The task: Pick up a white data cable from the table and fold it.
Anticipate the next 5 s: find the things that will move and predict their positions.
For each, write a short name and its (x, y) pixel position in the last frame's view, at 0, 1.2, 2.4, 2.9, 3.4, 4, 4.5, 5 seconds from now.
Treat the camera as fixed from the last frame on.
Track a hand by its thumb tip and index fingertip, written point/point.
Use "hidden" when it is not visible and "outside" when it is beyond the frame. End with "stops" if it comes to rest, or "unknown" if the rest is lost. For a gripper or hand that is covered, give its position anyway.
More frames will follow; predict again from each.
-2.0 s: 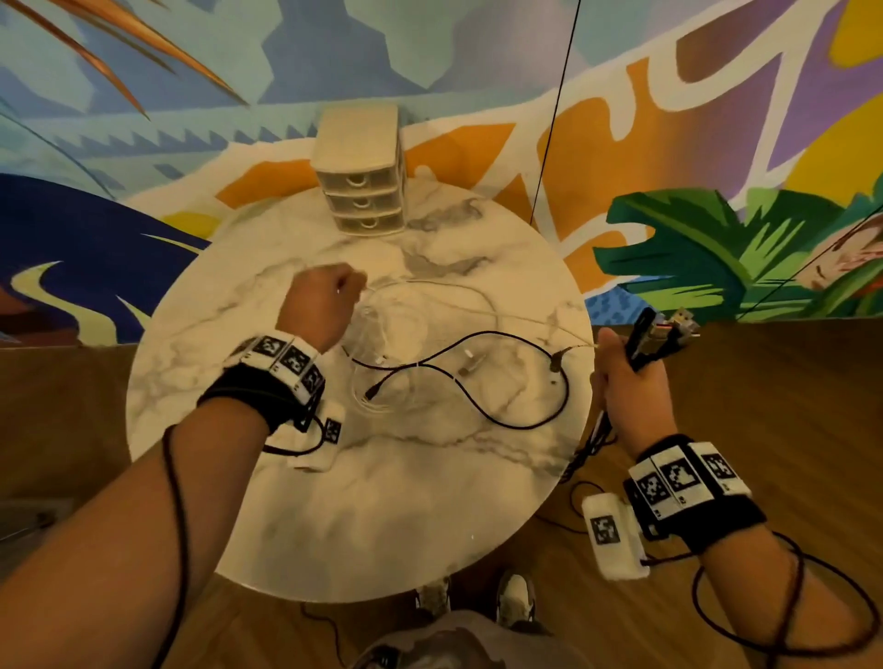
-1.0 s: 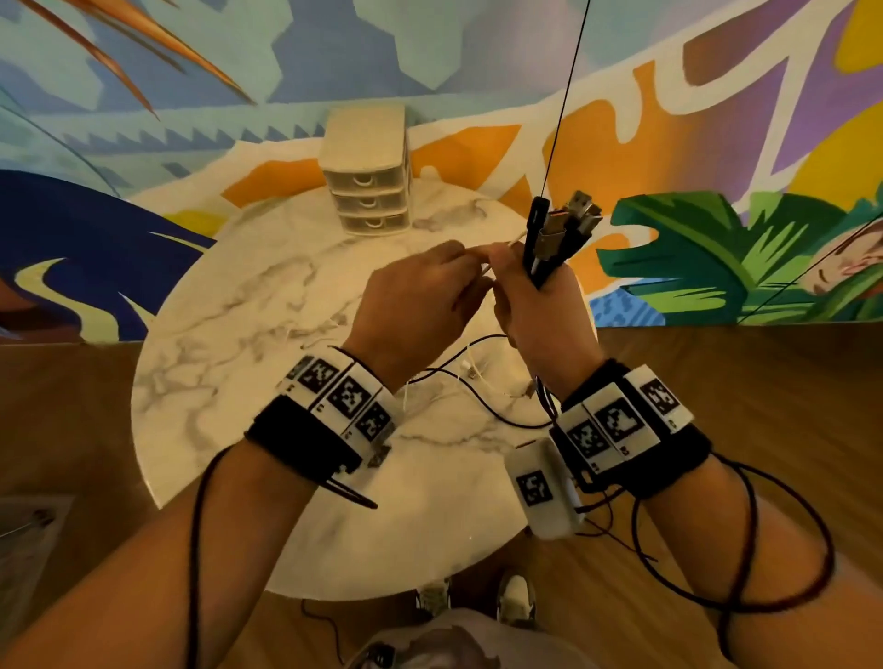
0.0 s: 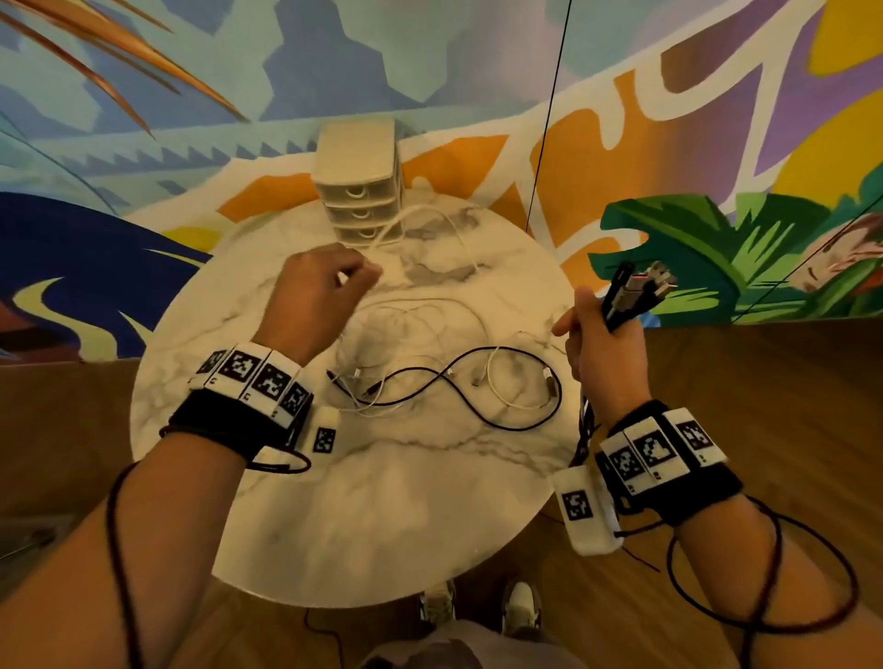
bundle of mixed data cables: (620, 308) (663, 355) (602, 362) (616, 360) (663, 370) (810, 418) (866, 437) outside
white data cable: (448, 228) (515, 345) (559, 384) (565, 408) (603, 464) (681, 523) (711, 496) (685, 483)
left hand: (376, 264)/(373, 278) (399, 328)/(393, 336) (561, 367)/(549, 366) (579, 327)/(577, 337) (584, 311)/(597, 324) (571, 439)/(586, 410) (545, 363)/(522, 358) (624, 349)/(610, 362)
right hand: (585, 284)/(561, 329) (634, 342)/(627, 384) (561, 349)/(550, 376) (574, 341)/(561, 376) (604, 349)/(605, 409) (736, 388)/(764, 443) (795, 404)/(823, 455) (822, 419)/(854, 474)

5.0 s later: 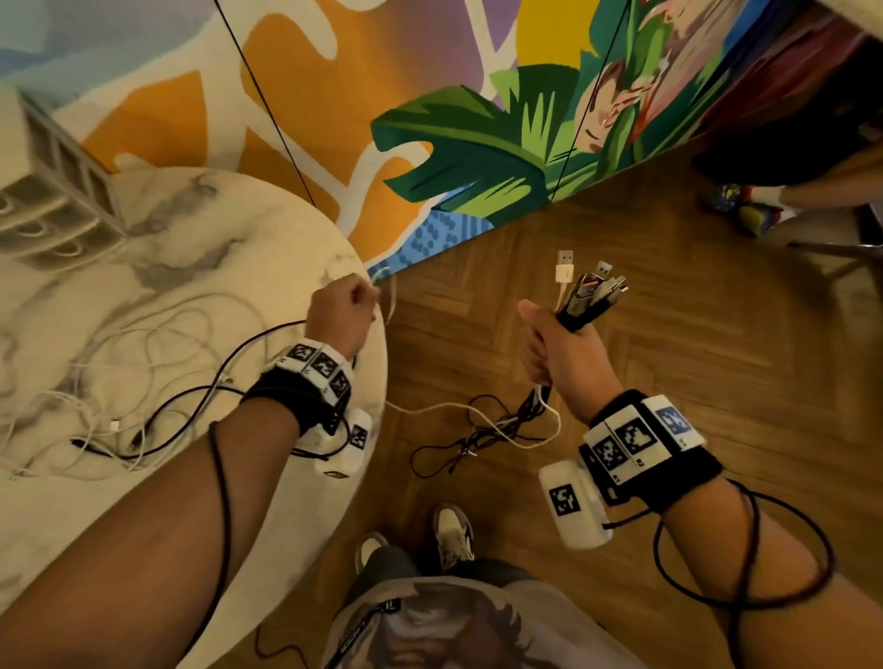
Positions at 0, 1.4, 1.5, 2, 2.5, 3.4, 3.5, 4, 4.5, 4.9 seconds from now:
bundle of mixed data cables: (577, 314) (572, 149) (557, 138) (506, 133) (517, 98) (490, 239) (505, 256) (512, 238) (505, 244) (454, 369)
left hand: (375, 289)/(368, 307) (594, 189)/(548, 212) (583, 174)/(533, 193) (557, 91)/(490, 138) (577, 49)/(521, 73) (509, 262)/(518, 285) (505, 288)/(529, 270) (456, 202)/(439, 217) (518, 229)/(536, 206) (508, 227)/(517, 211)
right hand: (523, 301)/(548, 347) (479, 287)/(485, 281) (458, 324)/(490, 335) (530, 393)/(543, 409) (545, 392)/(561, 400) (506, 266)/(479, 243) (465, 250)/(438, 249) (465, 221)/(451, 267) (444, 301)/(446, 319) (435, 289)/(427, 296)

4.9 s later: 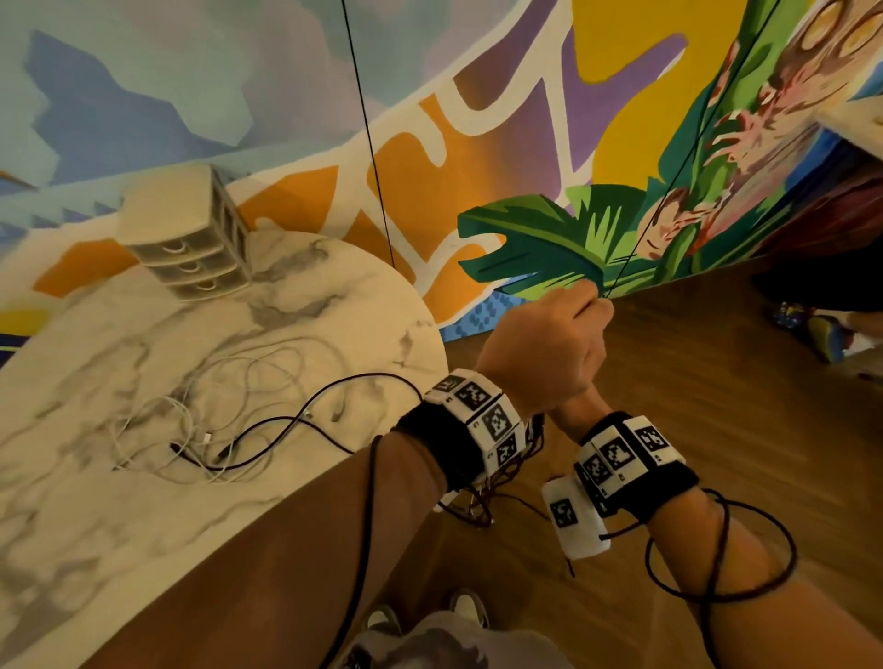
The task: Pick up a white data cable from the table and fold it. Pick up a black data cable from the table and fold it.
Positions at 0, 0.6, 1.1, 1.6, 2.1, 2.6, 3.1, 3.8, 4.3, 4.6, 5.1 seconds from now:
bundle of mixed data cables: (531, 439) (517, 366) (493, 393) (407, 393) (423, 398) (457, 411) (423, 370) (417, 373) (469, 351) (448, 355) (403, 365)
black data cable: (295, 419) (295, 419) (295, 419) (235, 440) (289, 454) (324, 443) (282, 388) (293, 360) (328, 365) (303, 342) (262, 440)
left hand: (599, 327)/(605, 315) (534, 356)/(525, 310) (333, 403)/(326, 383) (357, 423)/(359, 410) (307, 453)/(319, 425) (347, 453)/(356, 439) (332, 373)/(338, 368) (215, 316)/(230, 333) (255, 366)/(249, 364) (302, 311)/(309, 324) (375, 330)/(378, 352)
right hand: (519, 366)/(512, 371) (480, 371)/(471, 381) (463, 379)/(473, 418) (372, 388)/(366, 414) (392, 395)/(374, 429) (427, 402)/(410, 436) (393, 356)/(375, 362) (390, 370)/(389, 384) (441, 344)/(443, 370) (421, 344)/(397, 349) (355, 367)/(347, 373)

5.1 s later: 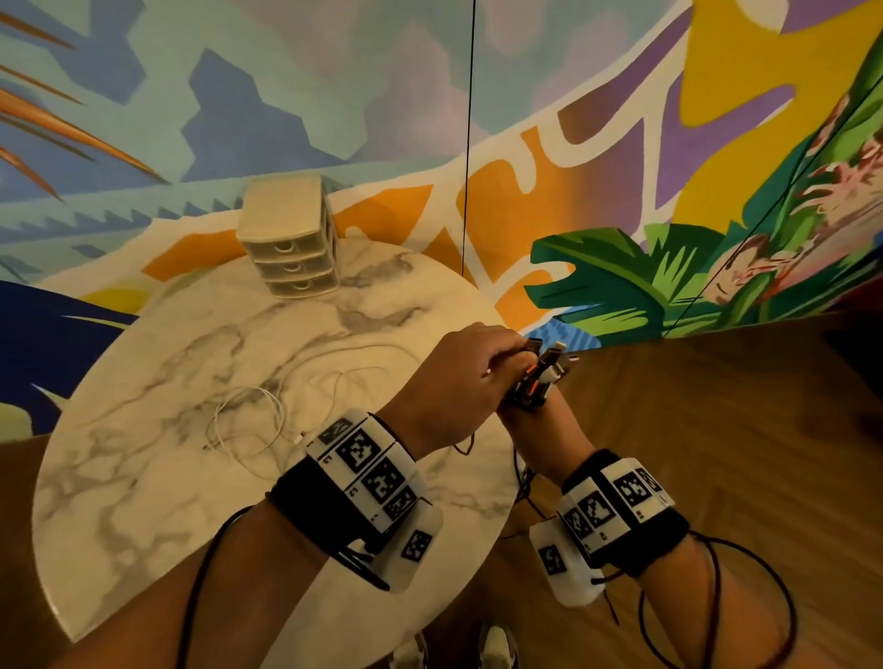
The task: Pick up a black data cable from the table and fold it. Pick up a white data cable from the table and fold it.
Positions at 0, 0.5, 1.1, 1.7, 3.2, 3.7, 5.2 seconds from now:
bundle of mixed data cables: (533, 386) (560, 398) (689, 388) (818, 417) (784, 371) (823, 370) (621, 471)
black data cable: (469, 446) (484, 472) (491, 438) (612, 536) hidden hidden hidden
left hand: (527, 350)/(526, 372) (547, 364)/(563, 363) (435, 471)/(431, 465) (542, 524)/(555, 512) (882, 380)/(835, 367) (850, 368)/(809, 381) (667, 382)/(659, 384)
right hand: (485, 382)/(475, 387) (505, 389)/(506, 426) (637, 353)/(651, 414) (754, 374)/(766, 427) (634, 485)/(644, 502) (662, 512)/(668, 486) (597, 410)/(597, 432)

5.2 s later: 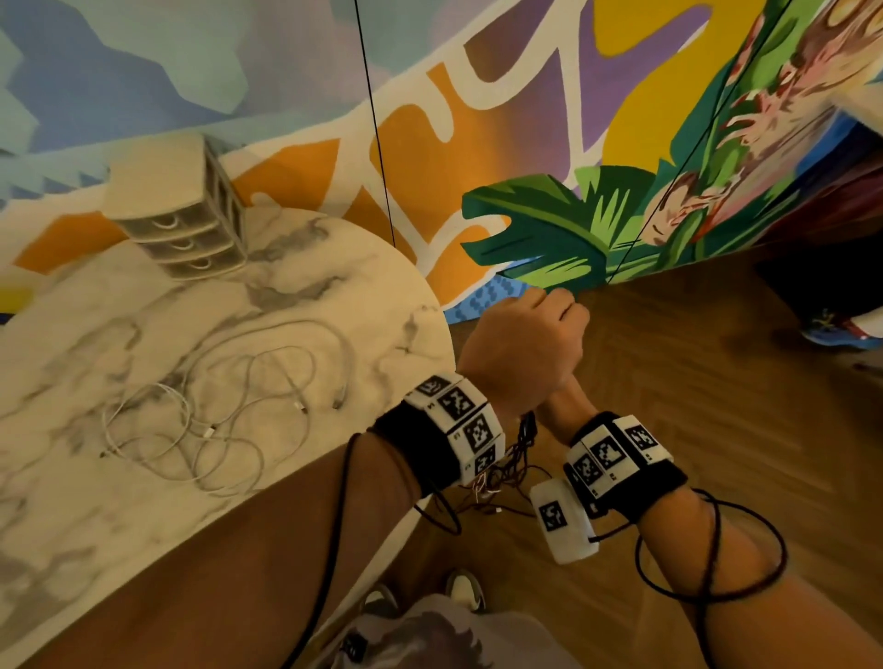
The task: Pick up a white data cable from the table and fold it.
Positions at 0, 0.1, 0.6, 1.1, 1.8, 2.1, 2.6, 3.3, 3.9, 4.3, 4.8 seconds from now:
bundle of mixed data cables: (524, 430) (517, 431) (513, 377) (477, 398) (415, 379) (414, 380) (475, 348) (473, 342) (461, 340) (484, 325) (522, 324)
thick off-white data cable: (269, 324) (269, 324) (269, 324) (335, 345) (230, 378) (227, 379) (307, 404) (332, 314) (317, 393) (296, 369) (298, 375)
thin white data cable: (200, 425) (200, 425) (200, 425) (200, 425) (200, 425) (200, 425) (200, 425) (268, 408) (227, 401) (193, 393) (181, 419)
left hand: (563, 334)/(557, 336) (562, 333)/(552, 329) (352, 381)/(333, 377) (414, 419)/(406, 416) (382, 347)/(389, 345) (392, 349)/(403, 345) (413, 439)/(413, 439) (281, 328)/(272, 349) (245, 432)/(248, 433) (184, 398)/(187, 406) (160, 406)/(166, 419)
right hand: (503, 370)/(501, 393) (499, 368)/(507, 393) (476, 371)/(491, 407) (446, 390)/(431, 426) (372, 393)/(367, 415) (367, 380)/(352, 407) (429, 341)/(420, 381) (426, 322)/(433, 374) (426, 322)/(406, 366) (449, 299)/(430, 345) (496, 290)/(468, 333)

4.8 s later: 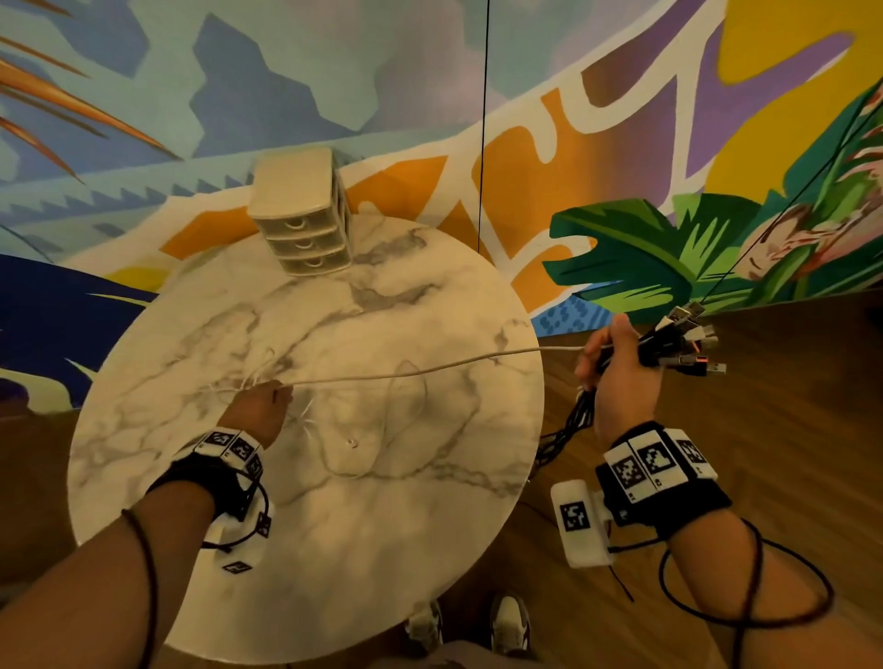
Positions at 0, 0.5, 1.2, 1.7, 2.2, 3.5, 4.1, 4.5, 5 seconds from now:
bundle of mixed data cables: (651, 349) (493, 370) (557, 380) (746, 407) (817, 443) (745, 340) (826, 340) (837, 299) (852, 287)
thick off-white data cable: (414, 372) (424, 453) (503, 474) (649, 506) (681, 542) hidden hidden hidden hidden
thin white data cable: (297, 400) (317, 378) (374, 418) (406, 401) stops
left hand: (284, 386)/(285, 398) (423, 362)/(409, 361) (381, 398)/(380, 388) (558, 487)/(545, 482) (724, 471)/(728, 482) (798, 360)/(770, 386) outside outside outside
right hand: (624, 313)/(594, 351) (452, 359)/(439, 404) (513, 384)/(540, 421) (695, 385)/(688, 431) (760, 410)/(730, 457) (644, 460)/(676, 484) (657, 495)/(672, 515) (701, 482)/(694, 492) (718, 470)/(712, 485)

